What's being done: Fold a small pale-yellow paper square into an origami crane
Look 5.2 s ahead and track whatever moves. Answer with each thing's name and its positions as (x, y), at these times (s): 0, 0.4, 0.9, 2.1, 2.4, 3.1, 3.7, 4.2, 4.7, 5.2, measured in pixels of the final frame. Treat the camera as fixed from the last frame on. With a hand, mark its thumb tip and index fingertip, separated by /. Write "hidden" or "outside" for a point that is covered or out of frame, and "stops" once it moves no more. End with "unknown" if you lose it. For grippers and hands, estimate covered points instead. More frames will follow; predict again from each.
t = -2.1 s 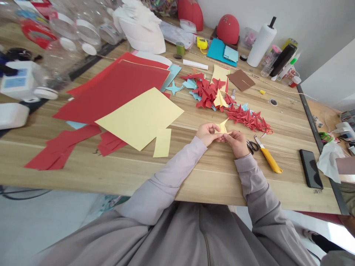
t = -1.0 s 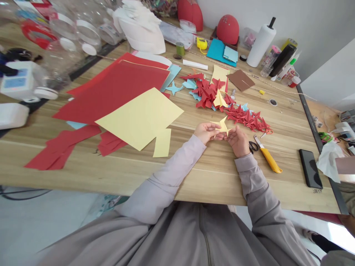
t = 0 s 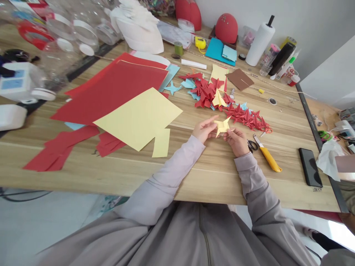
pale-yellow folded origami piece: (222, 126) (223, 131) (220, 137) (225, 130) (225, 131) (222, 127) stops
left hand: (219, 125)/(218, 116) (224, 132)/(220, 129) (225, 133)/(221, 131) (223, 138)/(228, 127) (225, 135)/(227, 130) (225, 133)/(224, 131) (224, 132)/(224, 125) (224, 131)/(223, 124) (224, 130)/(221, 119) (225, 131)/(222, 129)
right hand: (228, 130)/(228, 132) (228, 131)/(228, 134) (221, 136)/(225, 140) (229, 130)/(229, 133) (229, 130)/(228, 132) (225, 133)/(226, 131) (222, 134)/(223, 135) (222, 134)/(223, 136) (226, 131)/(225, 135) (222, 136)/(223, 137)

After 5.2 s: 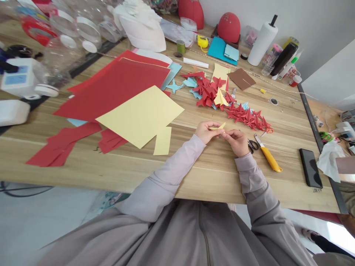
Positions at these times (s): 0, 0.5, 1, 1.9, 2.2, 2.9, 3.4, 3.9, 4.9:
pale-yellow folded origami piece: (221, 128) (221, 129) (223, 135) (225, 140) (224, 136) (224, 136) (226, 135) (222, 132) (220, 130)
left hand: (227, 131)/(223, 128) (226, 131)/(224, 129) (227, 136)/(224, 134) (229, 141)/(226, 135) (227, 137)/(222, 133) (222, 122)/(222, 132) (227, 131)/(223, 131) (226, 133)/(222, 130) (223, 128)/(219, 127)
right hand: (223, 135)/(224, 137) (224, 134)/(225, 138) (225, 135)/(226, 132) (230, 131)/(230, 139) (224, 135)/(226, 136) (223, 135)/(227, 140) (229, 130)/(227, 138) (222, 135)/(224, 143) (224, 134)/(223, 143)

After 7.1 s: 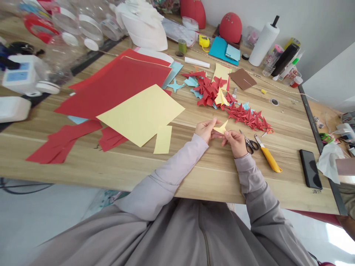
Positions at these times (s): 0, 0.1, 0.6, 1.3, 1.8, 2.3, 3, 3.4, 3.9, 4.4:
left hand: (219, 118)/(222, 122) (225, 123)/(222, 121) (221, 121)/(221, 122) (225, 130)/(222, 121) (225, 129)/(221, 123) (225, 130)/(220, 120) (225, 128)/(221, 123) (228, 139)/(228, 131) (223, 135)/(224, 129) (223, 136)/(226, 131)
right hand: (226, 132)/(223, 139) (226, 131)/(224, 139) (228, 131)/(225, 137) (224, 133)/(224, 135) (222, 135)/(223, 138) (221, 135)/(221, 136) (223, 133)/(224, 135) (231, 131)/(230, 132) (224, 136)/(226, 130) (225, 136)/(221, 134)

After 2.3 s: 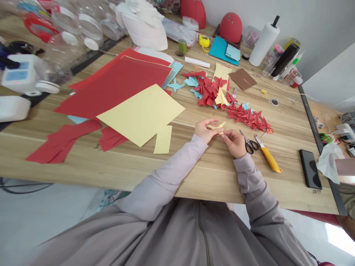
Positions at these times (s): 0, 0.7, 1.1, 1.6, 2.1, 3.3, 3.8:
pale-yellow folded origami piece: (218, 127) (221, 129) (226, 133) (223, 130) (223, 130) (223, 122) (224, 123)
small black-handled scissors: (248, 143) (248, 143) (248, 143) (248, 143) (248, 143) (248, 144) (242, 147)
left hand: (225, 130)/(220, 120) (225, 128)/(221, 123) (228, 139)/(228, 131) (223, 135)/(225, 129) (223, 136)/(227, 131) (224, 131)/(226, 127) (225, 132)/(228, 129)
right hand: (221, 135)/(221, 136) (223, 133)/(224, 135) (231, 131)/(230, 132) (224, 136)/(226, 130) (225, 136)/(221, 134) (253, 151)/(250, 145) (244, 155)/(240, 144)

